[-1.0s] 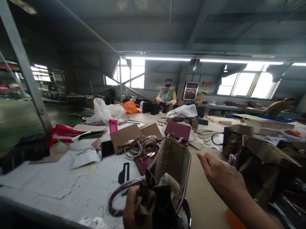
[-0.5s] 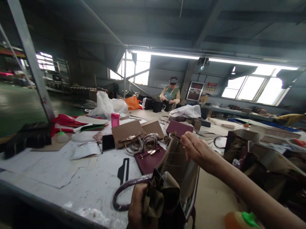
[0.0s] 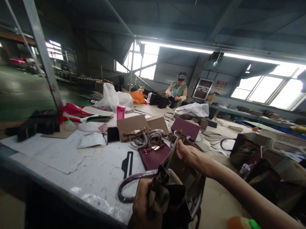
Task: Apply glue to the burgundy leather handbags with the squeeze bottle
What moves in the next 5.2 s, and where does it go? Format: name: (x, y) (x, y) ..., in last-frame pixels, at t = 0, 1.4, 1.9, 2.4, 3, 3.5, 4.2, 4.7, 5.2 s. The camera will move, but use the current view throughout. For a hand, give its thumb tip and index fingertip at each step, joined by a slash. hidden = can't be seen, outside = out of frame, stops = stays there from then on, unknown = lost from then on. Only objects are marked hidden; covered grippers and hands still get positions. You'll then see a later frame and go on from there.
burgundy leather handbag with olive lining: (178, 188) (181, 189) (170, 186) (168, 184) (170, 177) (167, 181) (167, 180) (171, 179) (168, 184)
left hand: (159, 187)/(157, 185) (163, 193)/(161, 190) (154, 181)/(149, 175) (149, 176)/(144, 171) (149, 176)/(144, 171) (146, 176)/(141, 171) (144, 175)/(140, 171) (150, 175)/(143, 169) (151, 175)/(142, 166)

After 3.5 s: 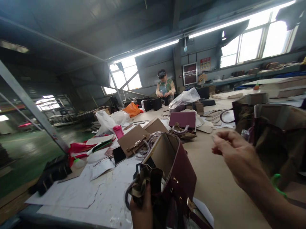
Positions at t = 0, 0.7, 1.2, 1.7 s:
right hand: (214, 135)/(212, 138) (205, 146)/(209, 161) (178, 176)/(175, 180) (196, 162)/(199, 170)

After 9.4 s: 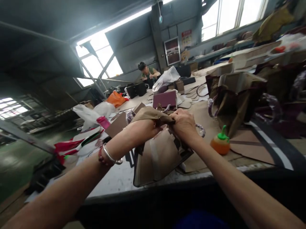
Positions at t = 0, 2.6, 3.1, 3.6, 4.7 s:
burgundy leather handbag with olive lining: (159, 149) (128, 156) (125, 146) (142, 149) (148, 153)
right hand: (169, 120)/(169, 122) (144, 146)/(141, 146) (154, 135)/(147, 135) (169, 146)/(164, 146) (175, 146)/(171, 141)

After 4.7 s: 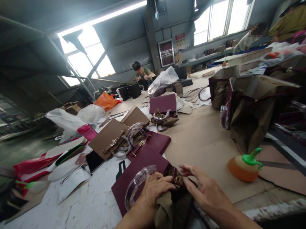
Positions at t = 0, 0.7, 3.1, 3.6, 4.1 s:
burgundy leather handbag with olive lining: (146, 184) (148, 183) hidden hidden (190, 161)
left hand: (168, 184)/(169, 186) (171, 182)/(171, 176) unknown
right hand: (186, 178)/(179, 167) (179, 174)/(177, 172) unknown

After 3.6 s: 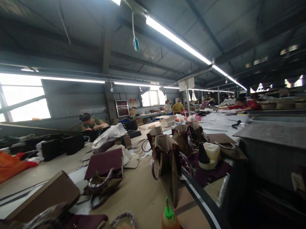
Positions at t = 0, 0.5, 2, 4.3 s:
glue squeeze bottle with green nozzle: (170, 221) (170, 221) outside hidden

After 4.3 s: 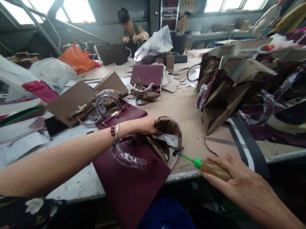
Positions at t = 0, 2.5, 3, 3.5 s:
glue squeeze bottle with green nozzle: hidden (203, 188) (197, 205) (196, 210)

